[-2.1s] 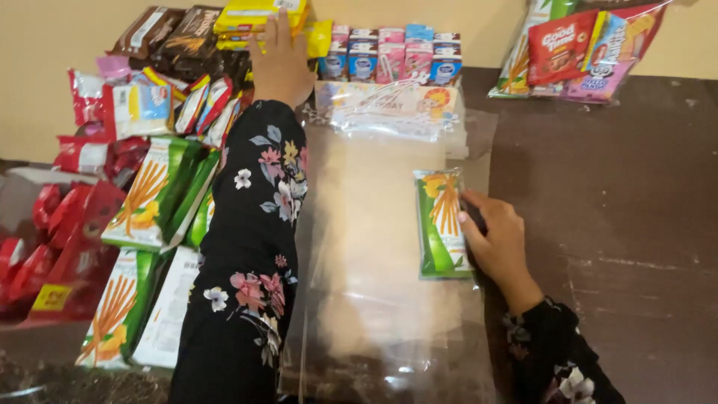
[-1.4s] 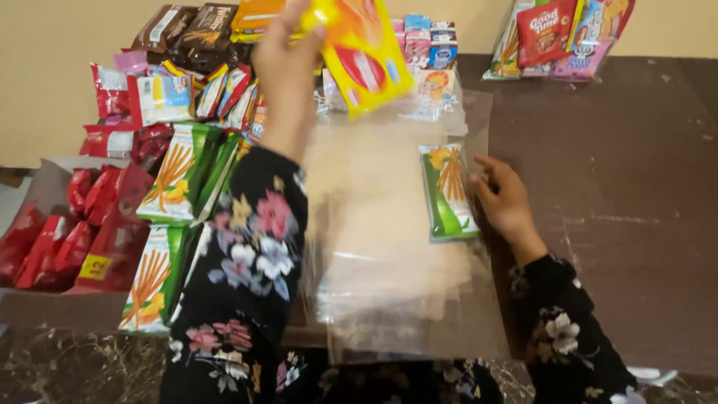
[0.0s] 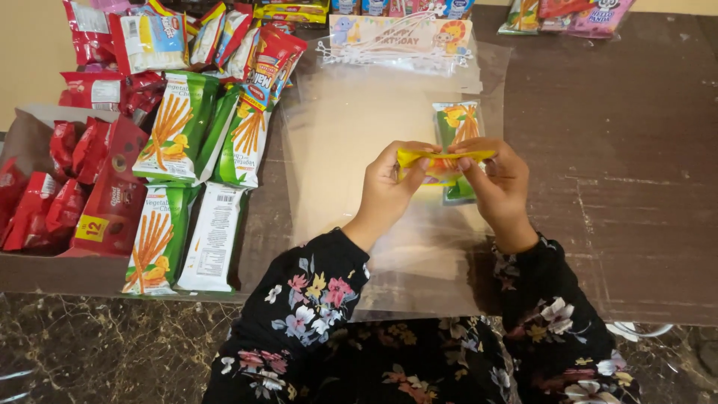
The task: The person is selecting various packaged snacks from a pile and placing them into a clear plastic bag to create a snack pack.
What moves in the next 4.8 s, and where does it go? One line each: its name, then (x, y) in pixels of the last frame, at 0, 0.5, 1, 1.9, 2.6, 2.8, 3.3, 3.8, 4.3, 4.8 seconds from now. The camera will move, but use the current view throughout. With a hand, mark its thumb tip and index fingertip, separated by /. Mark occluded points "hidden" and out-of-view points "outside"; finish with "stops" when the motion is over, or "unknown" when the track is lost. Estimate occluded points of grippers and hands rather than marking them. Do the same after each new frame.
yellow Nabati wafer pack: (442, 164) (438, 154) (443, 153) (439, 165) (445, 172) (448, 166) (444, 158) (440, 160) (439, 155) (430, 139)
left hand: (435, 160)/(434, 151) (422, 153)/(416, 145) (416, 150)/(418, 140) (426, 164)/(426, 158) (436, 174)/(433, 168) (434, 171)/(431, 163) (439, 162)/(430, 151) (418, 151)/(415, 133) (429, 165)/(427, 140) (397, 133)/(393, 133)
right hand: (459, 158)/(461, 152) (472, 143)/(475, 141) (484, 136)/(479, 138) (472, 161)/(474, 154) (444, 174)/(450, 166) (446, 169)/(455, 163) (444, 158)/(458, 154) (459, 145)/(470, 132) (451, 163)/(455, 140) (490, 160)/(468, 108)

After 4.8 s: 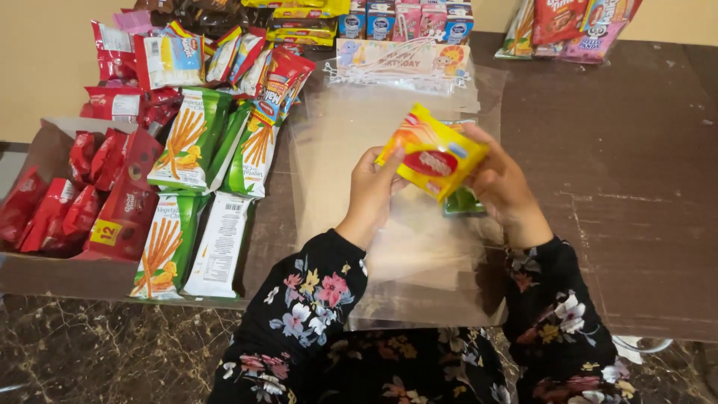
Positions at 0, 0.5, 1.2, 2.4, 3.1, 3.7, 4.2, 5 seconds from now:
yellow Nabati wafer pack: (432, 155) (441, 145) (460, 139) (578, 139) (566, 281) (479, 241) (456, 235) (390, 174)
green vegetable stick snack pack: (463, 169) (463, 169) (463, 169) (420, 137) stops
clear plastic bag: (420, 222) (420, 222) (420, 222) (430, 200) (435, 204) stops
left hand: (400, 149)/(397, 149) (430, 170)/(420, 164) (441, 187)/(432, 167) (480, 307)/(490, 251) (487, 286)/(499, 248) (495, 289)/(503, 248) (499, 294)/(507, 252) (508, 298)/(515, 248)
right hand: (488, 175)/(467, 126) (482, 146)/(471, 131) (454, 162)/(462, 143) (556, 167)/(636, 144) (567, 317)/(619, 284) (481, 274)/(514, 237) (472, 290)/(467, 272) (400, 234)/(392, 197)

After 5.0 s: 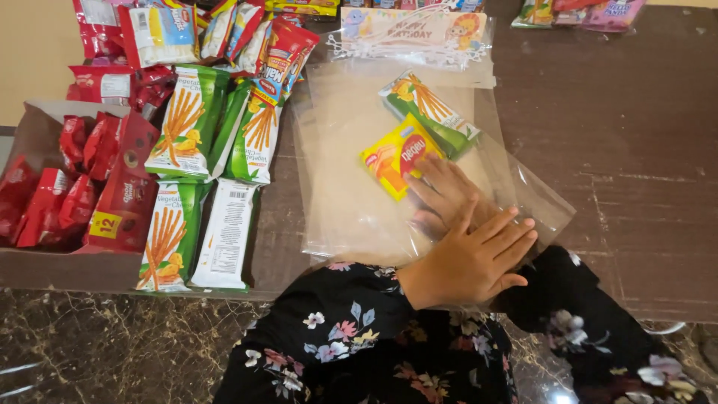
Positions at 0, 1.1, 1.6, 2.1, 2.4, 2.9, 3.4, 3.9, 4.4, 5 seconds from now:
yellow Nabati wafer pack: (403, 156) (375, 129) (376, 129) (377, 127) stops
left hand: (531, 285)/(538, 234) (531, 285)/(540, 232) (535, 295)/(550, 222) (392, 139)/(370, 119) (394, 142)/(372, 120) (391, 137)/(374, 120) (394, 143)/(376, 122) (395, 145)/(377, 122) (392, 141)/(376, 122) (395, 144)/(383, 123)
right hand: (414, 219)/(405, 181) (395, 180)/(384, 145) (398, 178)/(386, 143) (398, 176)/(386, 141) (399, 177)/(389, 155) (389, 192)/(376, 173) (403, 178)/(399, 146) (401, 175)/(404, 140) (389, 195)/(379, 169) (392, 195)/(378, 169)

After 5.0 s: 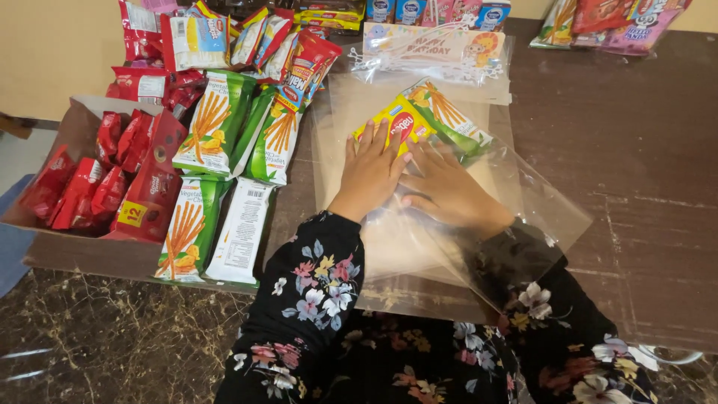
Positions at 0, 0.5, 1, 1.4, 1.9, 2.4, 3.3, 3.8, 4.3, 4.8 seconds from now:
small blue and brown milk carton: (492, 15) (492, 15) (492, 15) (492, 15) (490, 11) (493, 13) (590, 111) (625, 266) (586, 273) (587, 273)
left hand: (408, 153)/(398, 133) (408, 157)/(399, 133) (410, 169)/(396, 135) (413, 167)/(399, 134) (413, 165)/(398, 133) (414, 164)/(399, 133) (411, 163)/(399, 131) (402, 163)/(395, 131) (412, 172)/(415, 134) (473, 273)/(492, 246)
right hand: (402, 202)/(390, 177) (425, 229)/(411, 190) (609, 252)/(597, 240) (524, 57)/(519, 40) (489, 13)/(495, 10) (506, 25)/(504, 17) (607, 112)/(620, 95) (614, 280)/(652, 274) (571, 287)/(615, 278) (572, 295)/(608, 279)

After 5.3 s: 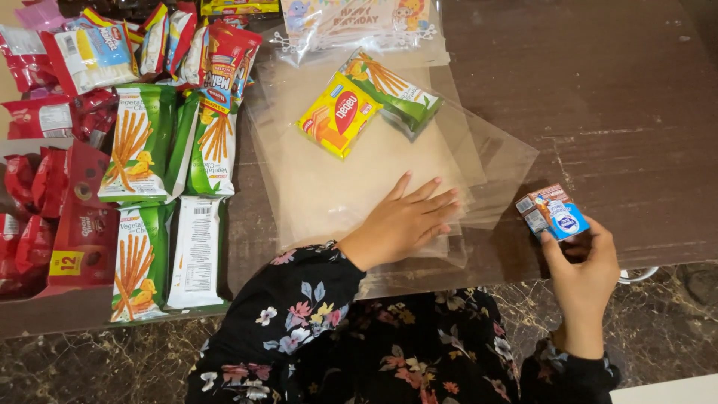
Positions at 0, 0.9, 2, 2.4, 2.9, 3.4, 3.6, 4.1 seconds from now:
small blue and brown milk carton: (552, 214) (562, 213) (538, 203) (537, 210) (571, 206) (525, 232) (523, 213) (443, 196)
left hand: (446, 229)/(459, 207) (450, 253)/(455, 249) (463, 249)/(472, 240) (464, 248)/(472, 235) (456, 235)/(464, 222) (457, 233)/(465, 224) (464, 243)/(472, 231) (470, 248)/(476, 240)
right hand: (547, 236)/(577, 219) (563, 232)/(590, 218) (531, 230)/(561, 203) (530, 236)/(560, 210) (566, 229)/(602, 212) (532, 266)/(544, 230) (524, 239)/(549, 211) (459, 227)/(471, 181)

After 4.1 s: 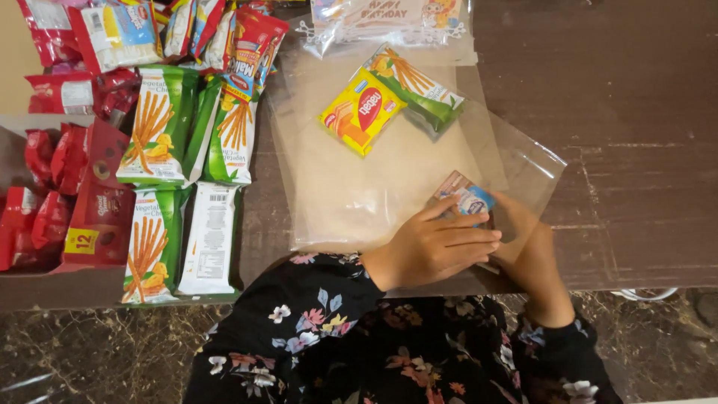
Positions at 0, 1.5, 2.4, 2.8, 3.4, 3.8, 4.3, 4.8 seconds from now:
clear plastic bag: (436, 164) (430, 170) (436, 176) (433, 177) (434, 179) (432, 180) (433, 186) (439, 192)
small blue and brown milk carton: (463, 200) (449, 209) (399, 169) (388, 172) (384, 173) (382, 174) (377, 189) (380, 196)
left hand: (491, 256)/(497, 248) (467, 260)/(459, 268) (469, 282)/(469, 283) (466, 279)/(467, 283) (467, 276)/(472, 284) (469, 277)/(476, 287) (475, 283)/(481, 295) (478, 292)/(486, 303)
right hand: (477, 232)/(493, 186) (456, 236)/(451, 193) (417, 183)/(408, 144) (410, 181)/(399, 142) (399, 195)/(404, 155) (392, 199)/(392, 159) (395, 201)/(376, 166) (402, 203)/(371, 162)

